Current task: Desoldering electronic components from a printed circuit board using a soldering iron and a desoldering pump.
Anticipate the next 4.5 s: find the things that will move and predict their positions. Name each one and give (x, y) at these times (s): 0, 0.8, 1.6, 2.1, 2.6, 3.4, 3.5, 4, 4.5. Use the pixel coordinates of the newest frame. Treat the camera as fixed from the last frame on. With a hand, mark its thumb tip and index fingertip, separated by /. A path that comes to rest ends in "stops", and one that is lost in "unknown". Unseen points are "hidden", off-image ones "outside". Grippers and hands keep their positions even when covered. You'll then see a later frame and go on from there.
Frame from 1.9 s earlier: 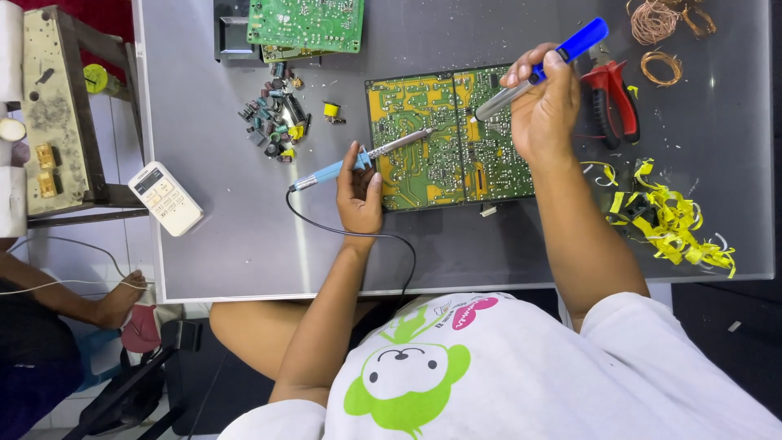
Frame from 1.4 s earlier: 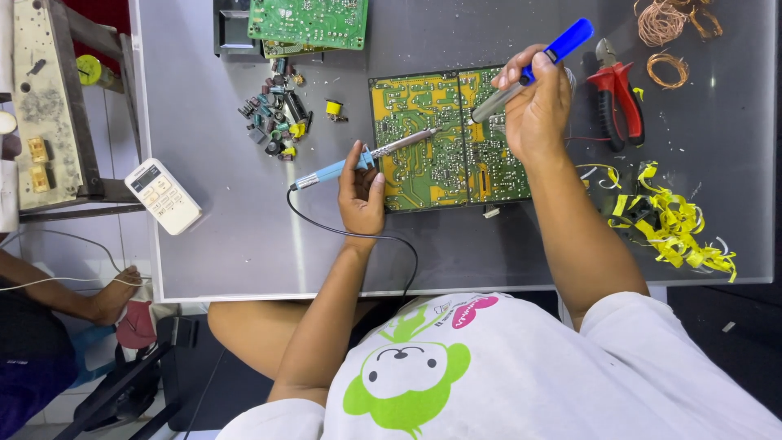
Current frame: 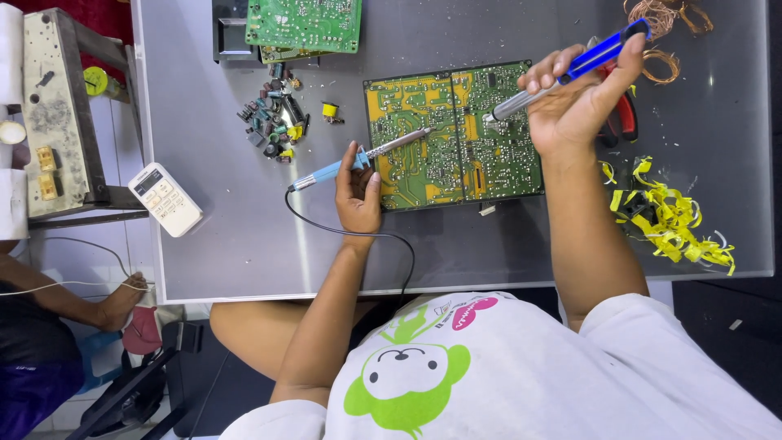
blue and silver desoldering pump: (567, 73) (514, 70) (502, 61) (574, 80) (584, 71) (552, 66) (548, 64) (536, 63) (593, 99)
right hand: (642, 48)/(558, 76) (521, 55)/(502, 65) (483, 59)/(483, 50) (646, 63)/(578, 65) (633, 47)/(583, 62) (563, 53)/(547, 55) (558, 53)/(539, 56) (522, 57)/(520, 48) (692, 85)/(610, 87)

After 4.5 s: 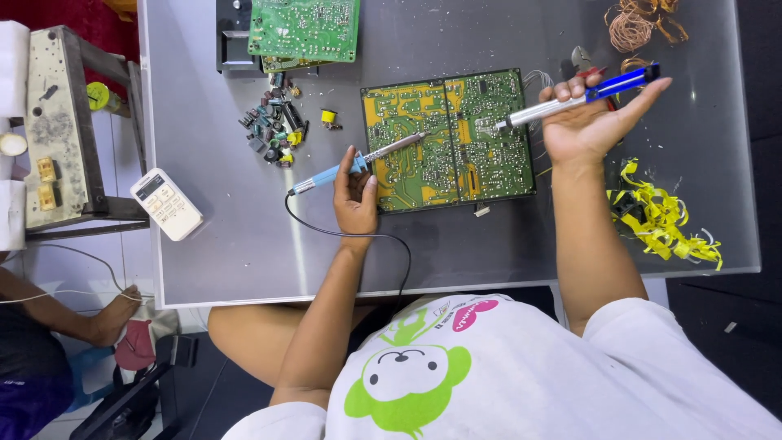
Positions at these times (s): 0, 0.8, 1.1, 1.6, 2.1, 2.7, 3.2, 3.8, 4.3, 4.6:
blue and silver desoldering pump: (579, 99) (549, 78) (538, 76) (510, 69) (562, 97) (575, 83) (546, 79) (527, 73) (555, 89) (584, 94)
right hand: (669, 83)/(594, 88) (560, 61)/(548, 66) (547, 61)/(534, 67) (492, 70)/(491, 58) (607, 73)/(572, 80) (619, 54)/(582, 65) (560, 59)/(544, 64) (518, 66)/(512, 58) (559, 71)/(558, 62) (665, 75)/(596, 80)

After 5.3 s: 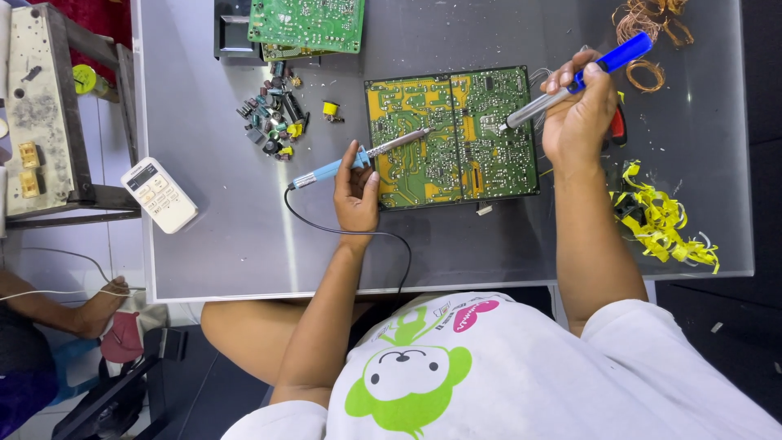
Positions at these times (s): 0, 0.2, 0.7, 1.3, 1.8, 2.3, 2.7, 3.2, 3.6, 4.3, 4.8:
blue and silver desoldering pump: (575, 82) (566, 83) (545, 84) (575, 84) (594, 92) (588, 78) (568, 81) (553, 79) (575, 83) (575, 89) (544, 75)
left hand: (374, 174)/(354, 145) (374, 175)/(354, 146) (374, 175)/(355, 147) (372, 175)/(354, 146) (372, 175)/(353, 146) (373, 175)/(355, 146) (373, 175)/(355, 146) (374, 175)/(353, 147) (373, 163)/(351, 135) (365, 158)/(345, 132) (368, 158)/(349, 132)
right hand: (586, 66)/(577, 64) (577, 68)/(567, 66) (544, 73)/(533, 73) (589, 62)/(583, 53) (684, 75)/(606, 83) (600, 61)/(592, 65) (573, 68)/(564, 70) (529, 80)/(540, 64) (573, 68)/(576, 57) (652, 62)/(577, 88) (554, 61)/(542, 65)

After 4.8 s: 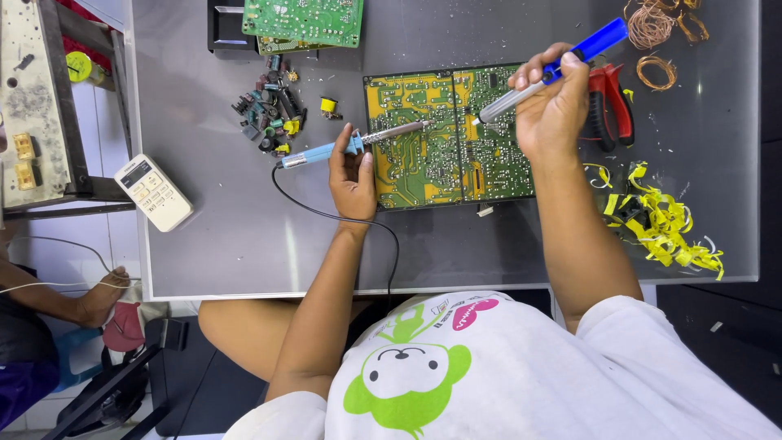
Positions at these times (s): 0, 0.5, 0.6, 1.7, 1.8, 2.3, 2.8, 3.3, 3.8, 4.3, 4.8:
blue and silver desoldering pump: (551, 72) (526, 71) (522, 70) (564, 94) (563, 92) (541, 87) (526, 84) (513, 84) (540, 99) (548, 97) (551, 105)
right hand: (562, 58)/(549, 61) (538, 56)/(518, 62) (534, 55)/(512, 62) (647, 75)/(570, 88) (644, 64)/(570, 84) (555, 68)/(542, 72) (536, 69)/(517, 76) (501, 83)/(497, 67) (563, 75)/(550, 71) (620, 69)/(566, 71) (636, 77)/(566, 83)

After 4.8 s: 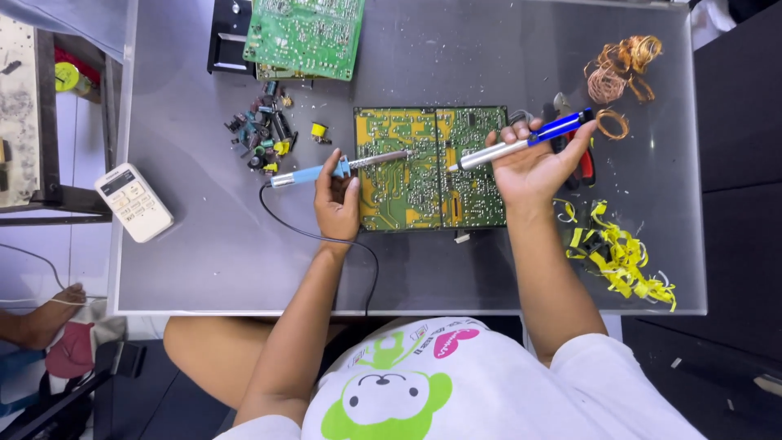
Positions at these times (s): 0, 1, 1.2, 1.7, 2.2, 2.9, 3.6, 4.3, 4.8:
blue and silver desoldering pump: (523, 143) (476, 144) (458, 145) (437, 148) (469, 147) (492, 149) (464, 135) (437, 128) (467, 140)
right hand: (594, 123)/(536, 125) (487, 126)/(473, 130) (468, 129)/(453, 133) (433, 147)/(417, 143) (479, 129)/(471, 124) (528, 120)/(497, 129) (477, 118)/(461, 123) (426, 125)/(420, 119) (477, 120)/(471, 113)

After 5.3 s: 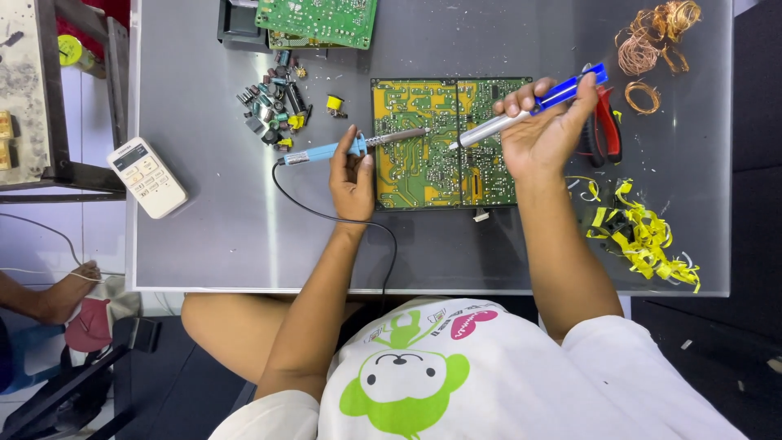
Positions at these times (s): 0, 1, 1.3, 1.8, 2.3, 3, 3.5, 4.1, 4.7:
blue and silver desoldering pump: (529, 111) (469, 106) (435, 112) (471, 113) (556, 116) (555, 122) (504, 117) (460, 107) (402, 127)
left hand: (366, 158)/(352, 131) (366, 157)/(349, 130) (363, 157)/(342, 129) (362, 158)/(339, 128) (364, 157)/(339, 129) (362, 155)/(334, 126) (360, 157)/(326, 128) (358, 158)/(315, 133) (359, 159)/(320, 132)
right hand: (592, 79)/(540, 97) (472, 92)/(456, 98) (418, 116)/(417, 97) (460, 107)/(455, 95) (640, 99)/(563, 108) (627, 96)/(556, 109) (517, 97)/(499, 94) (466, 90)/(446, 95) (397, 141)/(387, 123)

